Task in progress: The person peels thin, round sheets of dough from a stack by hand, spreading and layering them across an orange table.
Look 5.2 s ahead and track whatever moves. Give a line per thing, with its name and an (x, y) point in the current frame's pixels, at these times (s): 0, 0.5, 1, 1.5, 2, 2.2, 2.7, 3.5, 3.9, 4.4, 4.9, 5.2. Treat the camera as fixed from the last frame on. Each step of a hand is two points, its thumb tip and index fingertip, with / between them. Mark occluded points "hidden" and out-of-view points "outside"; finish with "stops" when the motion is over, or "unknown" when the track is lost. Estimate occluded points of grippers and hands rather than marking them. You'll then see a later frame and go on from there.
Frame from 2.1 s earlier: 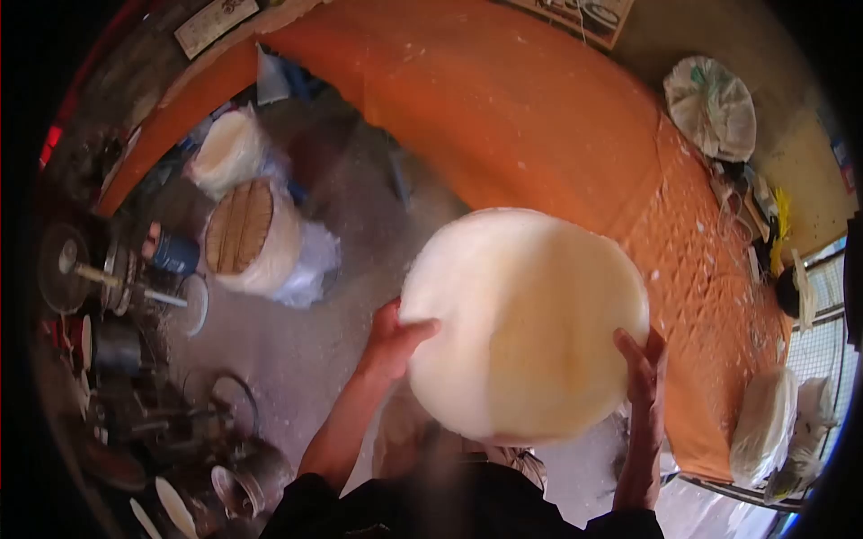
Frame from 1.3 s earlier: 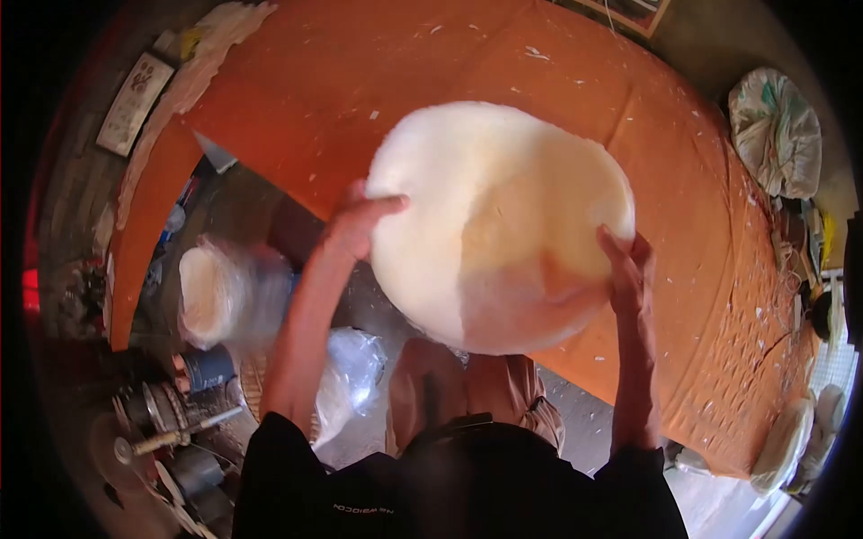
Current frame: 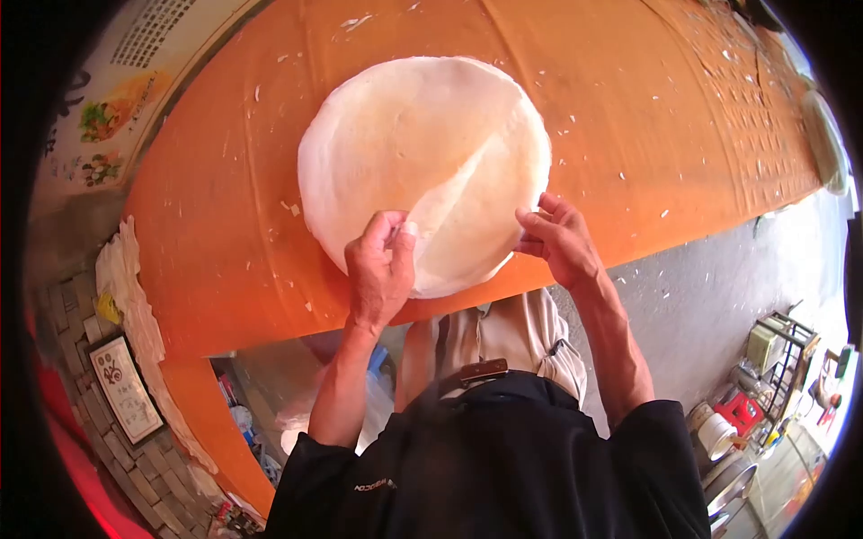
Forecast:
thin round dough sheet: (411, 162) (448, 161) (437, 143) (201, 154) stops
thin round dough sheet: hidden hidden hidden (470, 159) (475, 156) (477, 158) (438, 139) (246, 217) stops
thin round dough sheet: hidden hidden hidden hidden hidden hidden hidden (450, 144) (293, 101) (267, 130) stops
thin round dough sheet: hidden hidden hidden hidden hidden hidden hidden hidden hidden (478, 157) (472, 148) (468, 141)
left hand: (410, 224)/(411, 224) (494, 236)/(492, 203) (405, 161)/(396, 126) (318, 169)/(312, 147) (515, 213)/(516, 195) (507, 203)/(504, 195) (407, 147)/(409, 128) (504, 177)/(495, 148) (194, 88)/(196, 74) (407, 166)/(405, 144) (522, 205)/(526, 158) (512, 190)/(523, 155)
right hand: (523, 203)/(515, 200) (547, 186)/(535, 180) (559, 206)/(562, 195) (592, 171)/(547, 171) (559, 192)/(551, 180) (565, 204)/(561, 185) (552, 207)/(561, 189) (553, 150)/(512, 144) (590, 214)/(592, 207) (603, 187)/(580, 177) (585, 168)/(554, 171) (581, 166)/(540, 167)

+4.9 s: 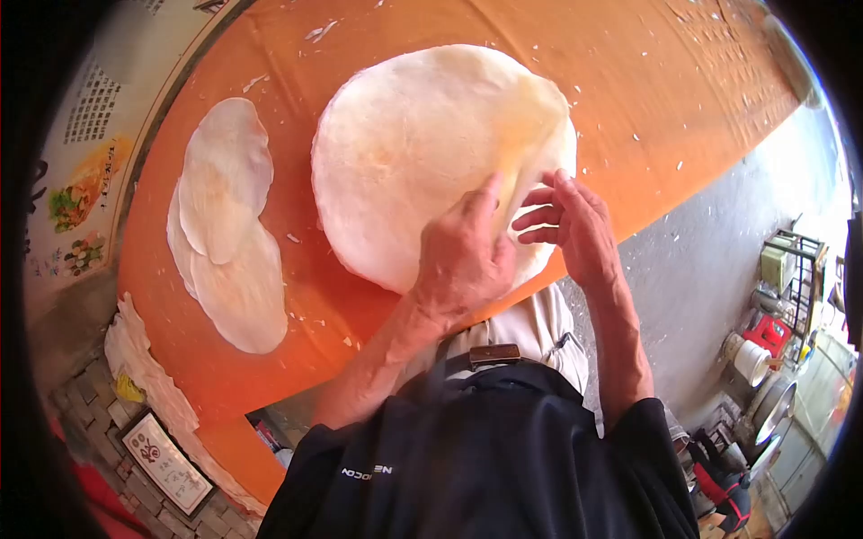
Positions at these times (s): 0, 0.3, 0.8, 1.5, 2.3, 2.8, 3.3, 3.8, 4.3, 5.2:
thin round dough sheet: (440, 168) (435, 164) (199, 123) (207, 131) stops
thin round dough sheet: hidden hidden hidden (452, 175) (452, 173) (449, 174) (457, 161) (154, 191) (174, 204) (174, 204)
thin round dough sheet: hidden hidden hidden hidden hidden hidden hidden (411, 175) (422, 166) (434, 161)
left hand: (506, 229)/(498, 177) (492, 217)/(495, 175) (100, 158)/(102, 140) (500, 207)/(498, 180) (518, 206)/(513, 212) (525, 200)/(521, 193) (392, 135)/(401, 142) (105, 288)/(105, 288) (516, 191)/(508, 168) (508, 181)/(511, 174)
right hand: (564, 173)/(531, 178) (560, 170)/(516, 175) (583, 224)/(573, 218) (518, 192)/(518, 188) (545, 184)/(546, 187) (547, 191)/(542, 192) (554, 193)/(550, 182) (568, 182)/(548, 183) (529, 173)/(527, 179) (527, 177)/(531, 174)

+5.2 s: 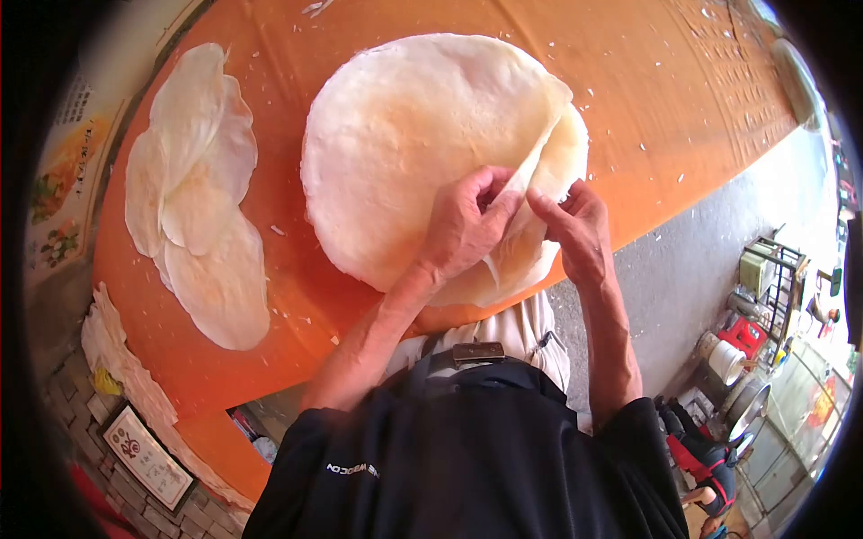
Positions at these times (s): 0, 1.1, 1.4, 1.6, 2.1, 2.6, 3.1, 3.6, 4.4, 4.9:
thin round dough sheet: (438, 167) (440, 168) (395, 168) (226, 197) (161, 319) stops
thin round dough sheet: hidden hidden hidden (440, 152) (434, 162) (427, 173) (183, 247) (222, 324) stops
thin round dough sheet: hidden hidden hidden hidden hidden hidden (444, 168) (437, 169) (424, 180) (438, 175)
left hand: (515, 192)/(517, 184) (521, 201)/(516, 176) (383, 172)/(379, 156) (150, 258)/(143, 234) (199, 316)/(190, 309) (489, 194)/(489, 178) (119, 317)/(115, 295) (234, 374)/(223, 371) (408, 173)/(434, 178) (478, 179)/(497, 190)
right hand: (536, 189)/(536, 184) (545, 202)/(549, 192) (559, 210)/(553, 185) (550, 207)/(545, 186) (573, 177)/(549, 172) (538, 182)/(524, 182) (552, 198)/(544, 192) (545, 196)/(540, 184) (485, 199)/(482, 176) (519, 195)/(524, 168)

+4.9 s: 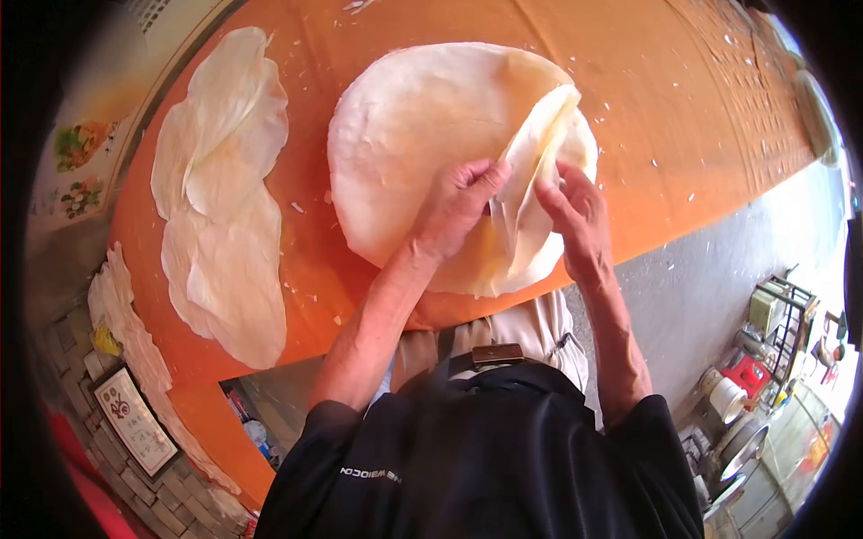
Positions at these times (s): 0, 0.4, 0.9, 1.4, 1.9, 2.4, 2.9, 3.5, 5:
thin round dough sheet: (465, 168) (445, 166) (202, 214) (270, 283) stops
thin round dough sheet: hidden hidden hidden (464, 164) (405, 137) (200, 15) (268, 15) stops
thin round dough sheet: hidden hidden hidden hidden hidden hidden (464, 157) (466, 157) (237, 120)
left hand: (504, 165)/(520, 179) (431, 147)/(446, 145) (91, 311)/(96, 281) (266, 339)/(260, 331) (302, 118)/(321, 99) unknown
right hand: (540, 184)/(547, 164) (566, 204)/(561, 185) (567, 205)/(566, 184) (533, 199)/(543, 167) (496, 218)/(506, 187) (577, 205)/(593, 186) (585, 171)/(561, 174) (589, 170)/(561, 167) (571, 201)/(573, 183)

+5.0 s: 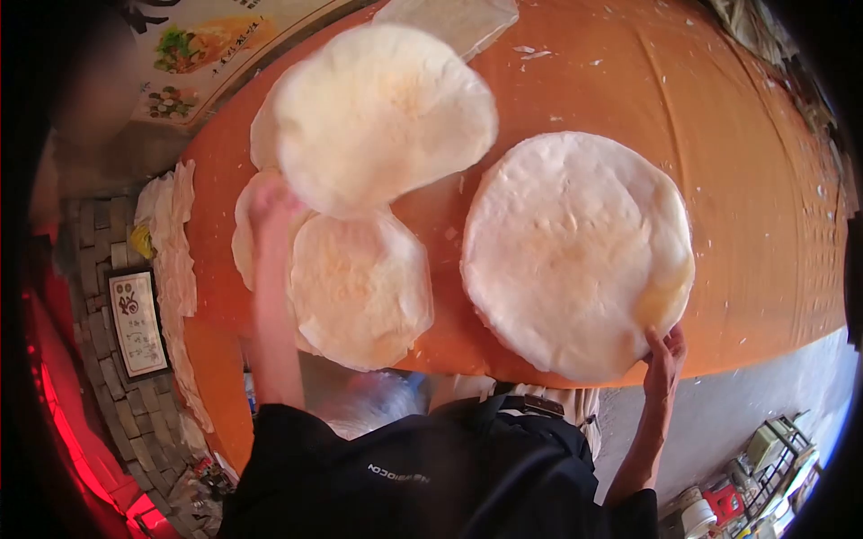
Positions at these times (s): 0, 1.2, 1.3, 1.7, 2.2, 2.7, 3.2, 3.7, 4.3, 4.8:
thin round dough sheet: (382, 119) (402, 147) stops
thin round dough sheet: (577, 253) (299, 100) (289, 108) (453, 10) (577, 156) (573, 154) (571, 153) (616, 87) (624, 103) (624, 103)
thin round dough sheet: hidden (305, 125) (288, 132) (466, 42) (573, 164) (571, 162) (569, 162) (551, 173) (554, 161) (633, 34)
left hand: (288, 190)/(282, 177) (239, 59)/(253, 42) (257, 49)/(270, 36) unknown
right hand: (654, 327)/(659, 309) (649, 322)/(659, 312) (650, 319)/(662, 306) (678, 265)/(693, 249) (588, 202)/(598, 177) (542, 175)/(539, 176) (521, 173)/(530, 166) (649, 32)/(643, 28) (490, 114)/(508, 104) outside

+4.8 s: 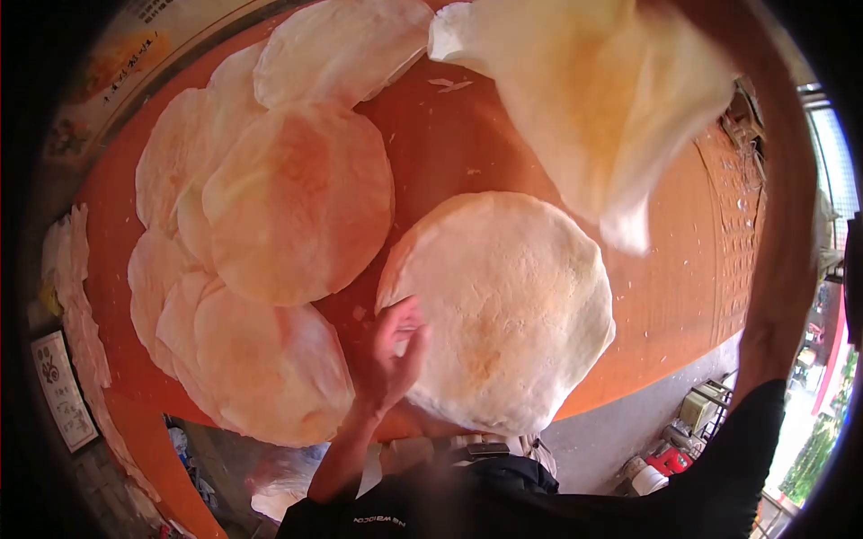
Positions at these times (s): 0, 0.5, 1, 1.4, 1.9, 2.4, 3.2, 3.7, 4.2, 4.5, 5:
stack of round dough sheets: (495, 313) (495, 313) (495, 313) (495, 313) (495, 313) (495, 313) (507, 329) (502, 331) (494, 313) (483, 315) (501, 327)
thin round dough sheet: (604, 94) (449, 150) stops
thin round dough sheet: (495, 313) (495, 313) (495, 313) (500, 323) (497, 323) (507, 333) (681, 269) (701, 338) stops
thin round dough sheet: hidden hidden hidden hidden hidden hidden (503, 325) (518, 360) (511, 336) (655, 269) (720, 276)
left hand: (426, 328)/(416, 302) (390, 378)/(384, 355) (396, 393)/(397, 372) (431, 395)/(426, 373) (416, 382)/(411, 367) (408, 397)/(414, 371) (425, 409)/(423, 375) (457, 425)/(454, 385) (443, 398)/(433, 373) (426, 401)/(410, 371) (442, 428)/(423, 385)
right hand: outside (545, 240)/(539, 209) (572, 372)/(594, 352) (461, 408)/(465, 380) (475, 367)/(477, 366) (449, 387)/(449, 382) (729, 292)/(729, 292) (490, 440)/(491, 407) (506, 391)/(510, 398) (737, 231)/(727, 225) (606, 338)/(604, 302)

